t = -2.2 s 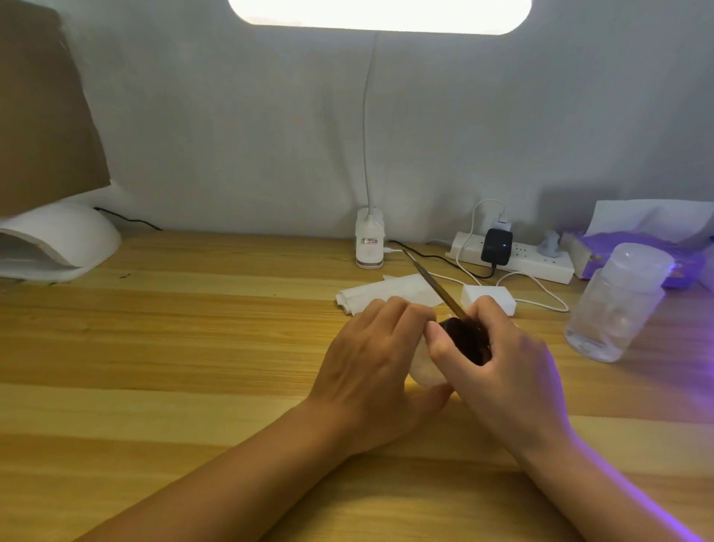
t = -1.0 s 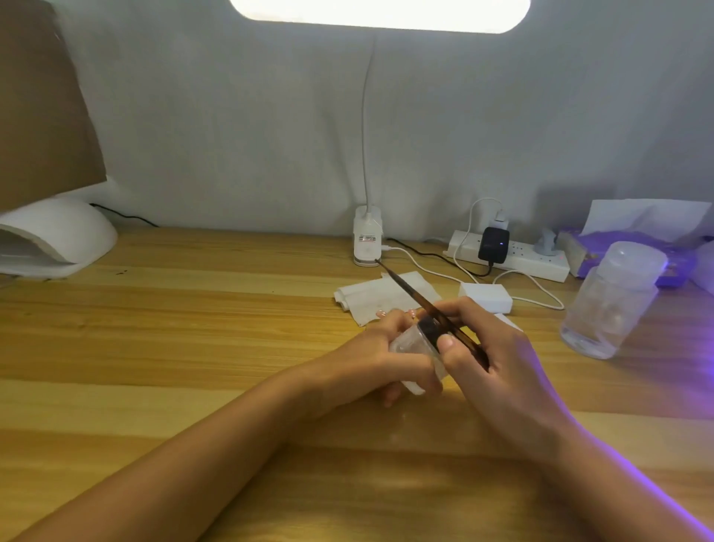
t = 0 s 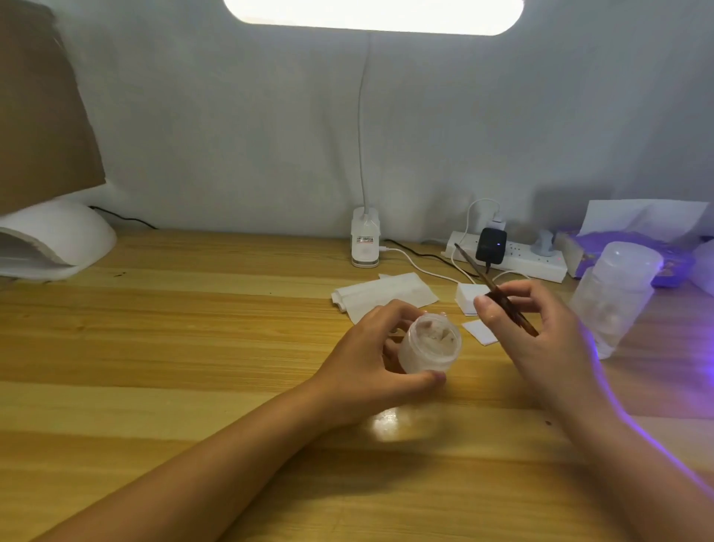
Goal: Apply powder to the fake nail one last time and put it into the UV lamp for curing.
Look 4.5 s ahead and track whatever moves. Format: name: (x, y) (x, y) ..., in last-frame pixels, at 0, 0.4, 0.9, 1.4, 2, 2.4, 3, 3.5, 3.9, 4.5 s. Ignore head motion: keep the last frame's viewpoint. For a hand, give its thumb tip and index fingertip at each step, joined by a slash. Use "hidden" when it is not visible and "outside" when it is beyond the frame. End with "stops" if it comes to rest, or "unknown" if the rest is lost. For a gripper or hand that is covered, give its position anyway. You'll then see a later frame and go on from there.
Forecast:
small frosted jar: (430, 346) (431, 351) (424, 343) (409, 329) (406, 335) (411, 339) (408, 337) (333, 284) (325, 294) (325, 295)
black jar lid with white liner: (504, 307) (521, 323) (523, 334) (525, 342) stops
brown-handled nail brush: (498, 293) (535, 282) (519, 295) (545, 290) (539, 310) (474, 332) (481, 325) (530, 314) (508, 321) (516, 334)
left hand: (448, 378)/(434, 325) (457, 387)/(433, 324) (459, 374)/(419, 318) (447, 355)/(400, 305) (435, 366)/(396, 312) (436, 370)/(403, 317) (435, 366)/(401, 310) (355, 292)/(323, 271) (346, 312)/(301, 271) (387, 324)/(383, 314)
right hand: (483, 297)/(489, 289) (485, 304)/(519, 301) (504, 322)/(510, 313) (530, 298)/(555, 283) (496, 297)/(501, 289) (442, 337)/(447, 326) (452, 326)/(454, 317) (501, 292)/(509, 301) (486, 303)/(469, 305) (459, 304)/(468, 321)

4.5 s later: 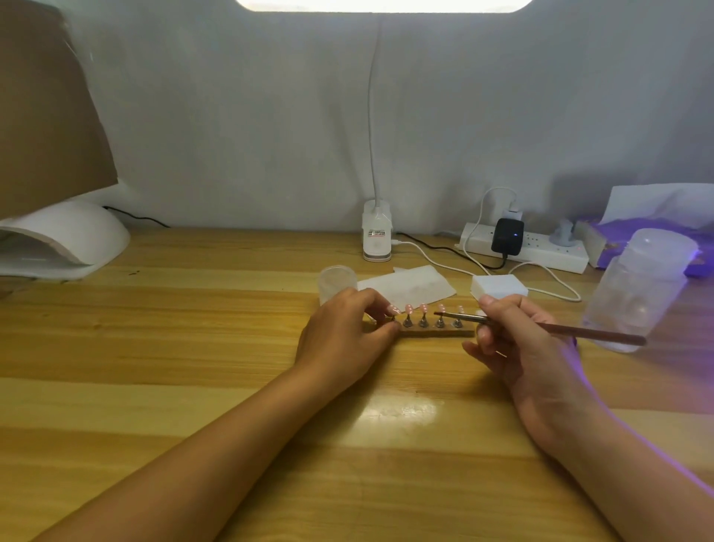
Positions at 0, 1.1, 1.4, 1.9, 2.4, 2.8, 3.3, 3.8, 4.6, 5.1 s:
brown-handled nail brush: (540, 327) (531, 350) (534, 349) (535, 348) (541, 342) (528, 349) (535, 343) (532, 346) (535, 345) (540, 346)
pink fake nail on metal stand: (392, 315) (427, 350) stops
left hand: (402, 319)/(397, 309) (430, 357)/(435, 353) (432, 357)/(438, 352) (433, 358)/(437, 352) (428, 355)/(434, 348) (426, 355)/(427, 346) (429, 355)/(434, 348) stops
right hand: (478, 296)/(488, 314) (443, 326)/(457, 339) (444, 342)/(458, 347) (448, 342)/(463, 348) (462, 307)/(470, 319) (444, 328)/(459, 340) (455, 333)/(469, 335) (450, 337)/(465, 337) (452, 318)/(468, 330) (455, 323)/(471, 333)

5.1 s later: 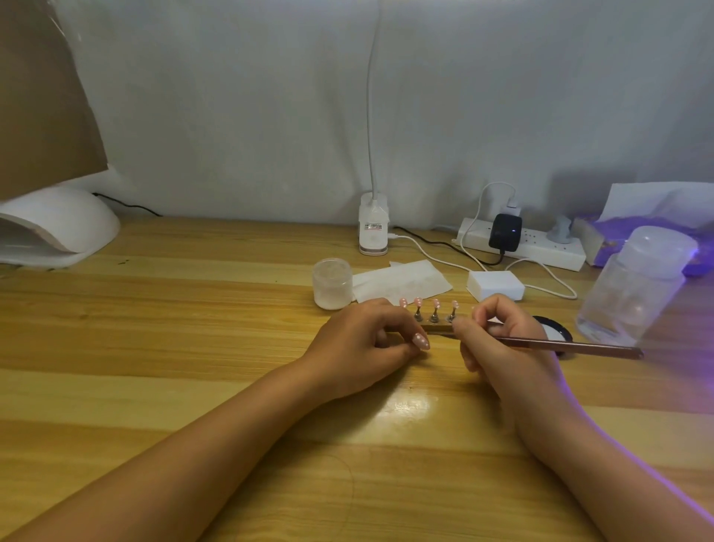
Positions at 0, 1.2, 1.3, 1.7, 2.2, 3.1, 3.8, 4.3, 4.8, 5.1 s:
small frosted jar: (332, 284) (332, 284) (332, 284) (332, 284) (332, 284) (332, 284) (332, 284) (334, 275) (404, 316) (408, 322)
brown-handled nail brush: (537, 343) (533, 343) (520, 347) (536, 344) (537, 345) (537, 347) (544, 354) (519, 327) (497, 328) (492, 321)
left hand: (424, 348)/(430, 344) (422, 349)/(427, 345) (421, 348)/(426, 342) (421, 349)/(427, 341) (421, 347)/(428, 344) (420, 346)/(422, 321) (367, 294)/(358, 258) (356, 286)/(317, 253) (419, 342)/(393, 285) (420, 349)/(402, 290)
right hand: (451, 319)/(467, 329) (447, 322)/(466, 332) (437, 321)/(456, 333) (454, 324)/(469, 330) (450, 318)/(465, 329) (456, 310)/(468, 328) (466, 297)/(461, 312) (455, 312)/(449, 299) (423, 321)/(435, 316) (427, 323)/(435, 314)

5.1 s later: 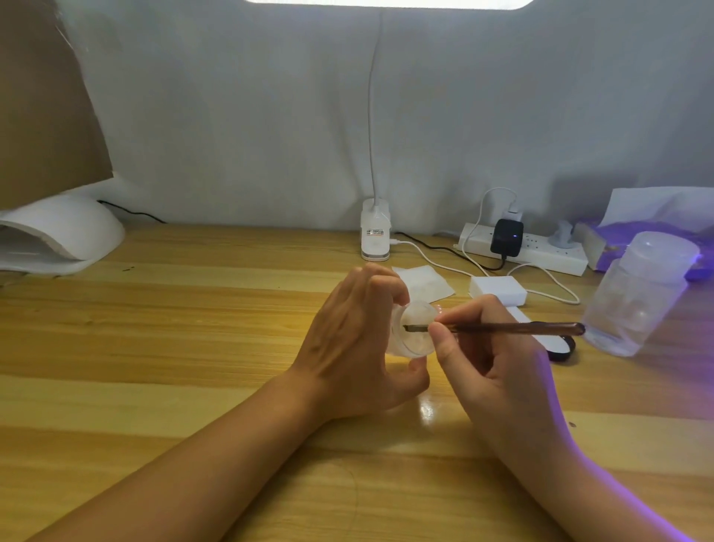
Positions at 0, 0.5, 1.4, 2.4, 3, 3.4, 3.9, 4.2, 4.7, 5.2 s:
small frosted jar: (411, 329) (350, 280) (324, 290) stops
brown-handled nail brush: (494, 327) (564, 360) (545, 357) (536, 354) (539, 356) (525, 350) (523, 351) (526, 355) (527, 355) (531, 357)
left hand: (422, 355)/(405, 297) (373, 293)/(332, 250) (429, 349)/(412, 339) (424, 352)/(421, 350) (430, 351)/(416, 348) (426, 352)/(417, 348) (426, 351)/(417, 348) (425, 351)/(419, 347) stops
right hand: (429, 329)/(438, 320) (488, 305)/(491, 296) (463, 306)/(473, 316) (449, 337)/(465, 342) (449, 328)/(463, 330) (443, 338)/(456, 336) (444, 340)/(456, 336) (442, 322)/(459, 332) stops

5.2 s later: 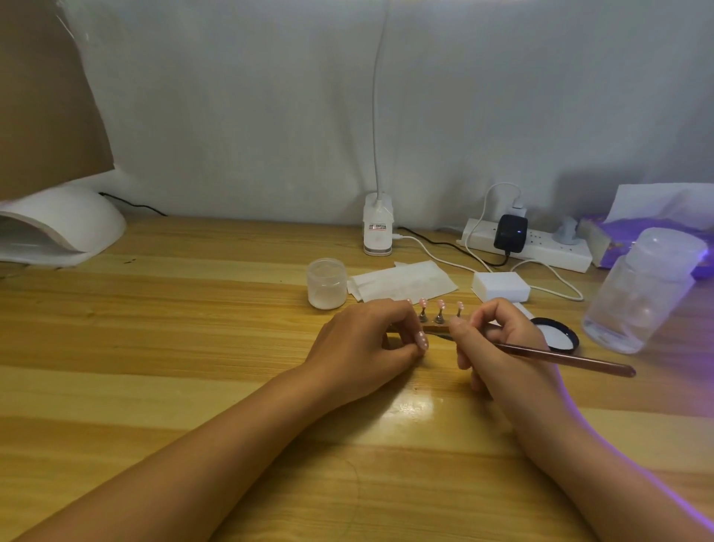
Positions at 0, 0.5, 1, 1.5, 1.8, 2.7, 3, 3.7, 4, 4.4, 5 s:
brown-handled nail brush: (535, 353) (538, 354) (531, 353) (527, 357) (520, 358) (521, 363) (537, 359) (517, 366) stops
right hand: (449, 315)/(460, 329) (451, 317)/(463, 334) (447, 326)/(456, 341) (443, 342)/(457, 346) (434, 326)/(450, 337) (434, 330)/(448, 338) (445, 322)/(458, 333) (428, 333)/(444, 337) (432, 336)/(455, 346) (431, 328)/(445, 338) (432, 333)/(448, 339)

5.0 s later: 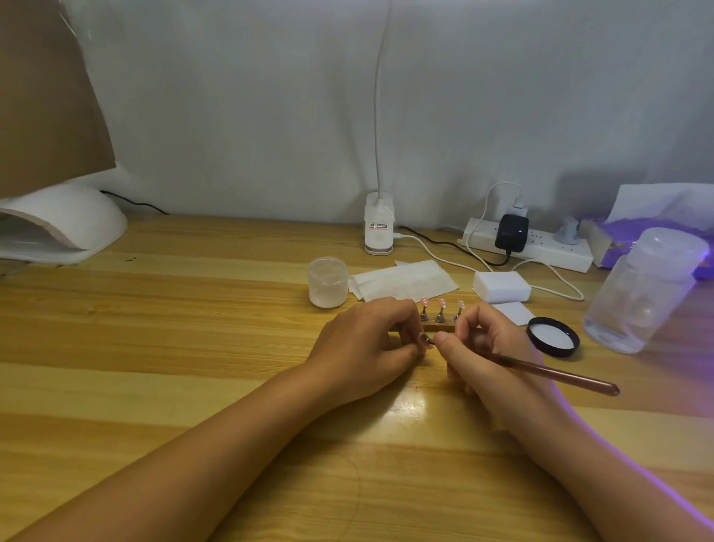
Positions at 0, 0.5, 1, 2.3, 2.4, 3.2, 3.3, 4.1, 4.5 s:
brown-handled nail brush: (522, 364) (545, 356) (542, 358) (533, 358) (533, 358) (538, 357) (552, 356) (537, 355) (536, 357)
pink fake nail on metal stand: (425, 341) (418, 323) (390, 308) (391, 319) hidden hidden hidden hidden hidden
pink fake nail on metal stand: (409, 303) (409, 303) (409, 303) (407, 309) (407, 309) (419, 317) (429, 332) (429, 338) (428, 338)
left hand: (424, 346)/(421, 343) (422, 326)/(421, 324) (395, 303)/(397, 303) (413, 312)/(410, 296) (413, 314)/(410, 297) (421, 322)/(418, 311) (432, 335)/(427, 327) (439, 345)/(428, 328) (437, 343)/(431, 319)
right hand: (433, 332)/(449, 339) (455, 313)/(475, 329) (452, 315)/(466, 334) (447, 319)/(459, 333) (447, 319)/(458, 332) (451, 315)/(464, 331) (465, 307)/(479, 325) (455, 305)/(463, 317) (452, 308)/(464, 315)

